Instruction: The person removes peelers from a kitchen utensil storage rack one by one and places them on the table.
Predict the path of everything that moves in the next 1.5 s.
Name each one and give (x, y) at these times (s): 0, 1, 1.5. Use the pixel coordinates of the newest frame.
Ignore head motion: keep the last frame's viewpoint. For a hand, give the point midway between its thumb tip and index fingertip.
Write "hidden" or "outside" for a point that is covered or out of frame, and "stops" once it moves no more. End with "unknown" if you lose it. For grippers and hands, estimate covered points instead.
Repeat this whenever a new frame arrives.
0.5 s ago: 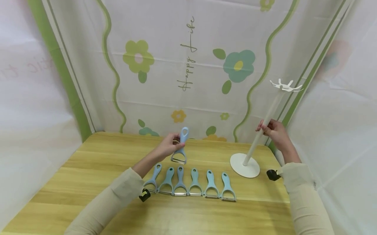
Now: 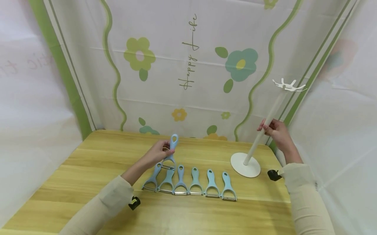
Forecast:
light blue peeler: (171, 153) (149, 164) (140, 170)
left hand: (174, 151) (152, 163) (142, 169)

